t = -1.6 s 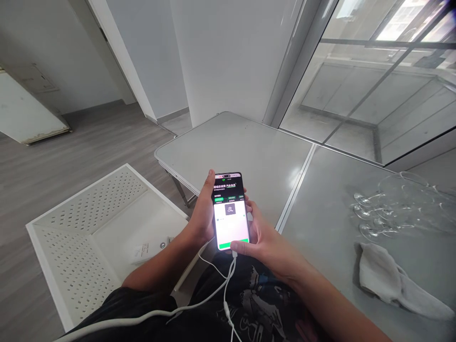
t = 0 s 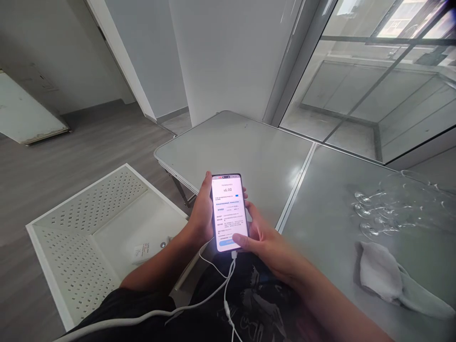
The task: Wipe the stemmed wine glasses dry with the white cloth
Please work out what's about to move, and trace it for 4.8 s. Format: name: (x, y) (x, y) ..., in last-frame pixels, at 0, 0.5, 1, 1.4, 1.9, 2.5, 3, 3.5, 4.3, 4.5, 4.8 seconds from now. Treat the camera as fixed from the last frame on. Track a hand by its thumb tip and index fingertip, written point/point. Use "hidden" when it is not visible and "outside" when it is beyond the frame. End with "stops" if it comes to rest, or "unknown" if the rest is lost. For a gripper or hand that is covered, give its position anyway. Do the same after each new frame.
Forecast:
left hand: (210, 172)/(241, 180) (210, 172)/(240, 184) (212, 172)/(241, 184) (212, 171)/(242, 185) (214, 172)/(242, 185) (215, 173)/(241, 183) (212, 172)/(241, 183) (224, 180)/(241, 184) (211, 171)/(241, 180) stops
right hand: (232, 239)/(233, 200) (243, 211)/(234, 198) (236, 239)/(234, 202) (227, 236)/(233, 201) (242, 217)/(235, 197) (227, 232)/(234, 198) (243, 211)/(234, 196) (240, 217)/(233, 201) (237, 239)/(233, 201) (236, 244)/(233, 202) (242, 230)/(234, 200)

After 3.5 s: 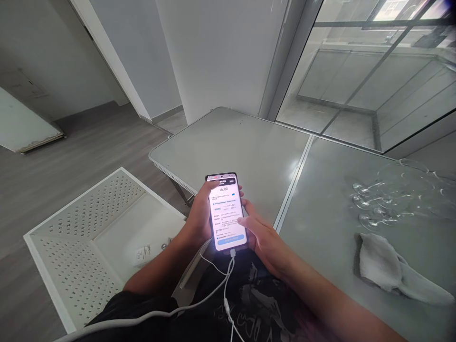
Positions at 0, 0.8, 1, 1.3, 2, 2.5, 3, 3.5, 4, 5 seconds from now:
left hand: (219, 179)/(237, 183) (205, 171)/(236, 178) (205, 171)/(236, 179) (205, 172)/(235, 180) (204, 172)/(236, 180) (207, 173)/(235, 180) (206, 173)/(236, 181) (204, 172)/(235, 181) stops
right hand: (237, 216)/(230, 200) (235, 238)/(230, 200) (233, 244)/(230, 201) (239, 229)/(231, 199) (232, 222)/(232, 198) (238, 210)/(231, 197) (236, 209)/(230, 198) (226, 224)/(230, 199) (232, 223)/(231, 196) (222, 234)/(230, 198)

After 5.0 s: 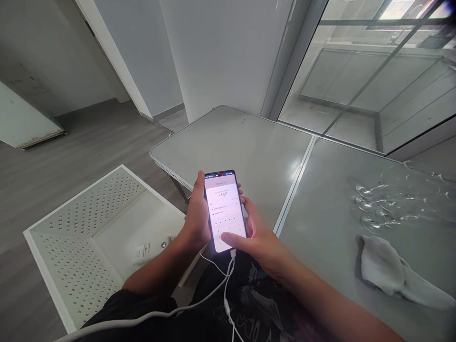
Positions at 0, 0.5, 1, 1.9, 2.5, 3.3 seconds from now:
right hand: (223, 234)/(231, 197) (237, 213)/(232, 201) (230, 234)/(231, 200) unknown

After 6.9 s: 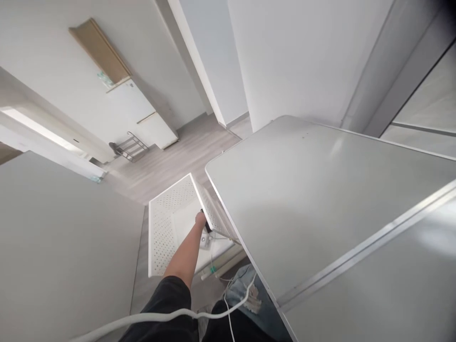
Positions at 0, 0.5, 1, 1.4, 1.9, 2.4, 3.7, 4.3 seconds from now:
black smartphone: hidden (188, 220) (217, 216) (264, 235) (268, 235) (269, 235) (269, 235) (271, 239)

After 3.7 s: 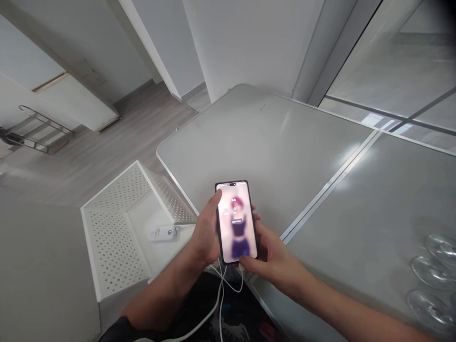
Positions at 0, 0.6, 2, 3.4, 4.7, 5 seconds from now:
left hand: (222, 191)/(250, 200) (225, 193)/(251, 203) (234, 214)/(252, 209) (233, 205)/(251, 209) (230, 194)/(234, 195) (238, 197)/(234, 197)
right hand: (238, 257)/(236, 238) (249, 231)/(237, 234) (254, 232)/(241, 236) (250, 259)/(228, 235) (242, 262)/(225, 229) (241, 264)/(225, 228)

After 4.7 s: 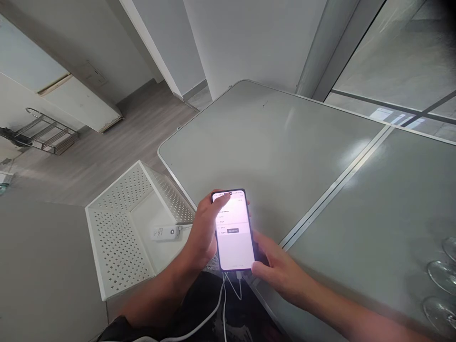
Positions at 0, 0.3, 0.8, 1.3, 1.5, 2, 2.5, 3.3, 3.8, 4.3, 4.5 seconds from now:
left hand: (232, 195)/(236, 195) (241, 198)/(236, 197) (238, 197)/(236, 198) (227, 194)/(237, 197) (225, 194)/(238, 197) (223, 190)/(240, 199) (224, 190)/(239, 198) (224, 189)/(239, 196) (229, 187)/(237, 196) stops
right hand: (244, 265)/(227, 231) (243, 267)/(227, 230) (245, 269)/(227, 229) (249, 255)/(232, 229) (250, 245)/(235, 227) (249, 241)/(235, 226) (249, 242)/(234, 228) (247, 240)/(232, 228) (246, 234)/(231, 221) stops

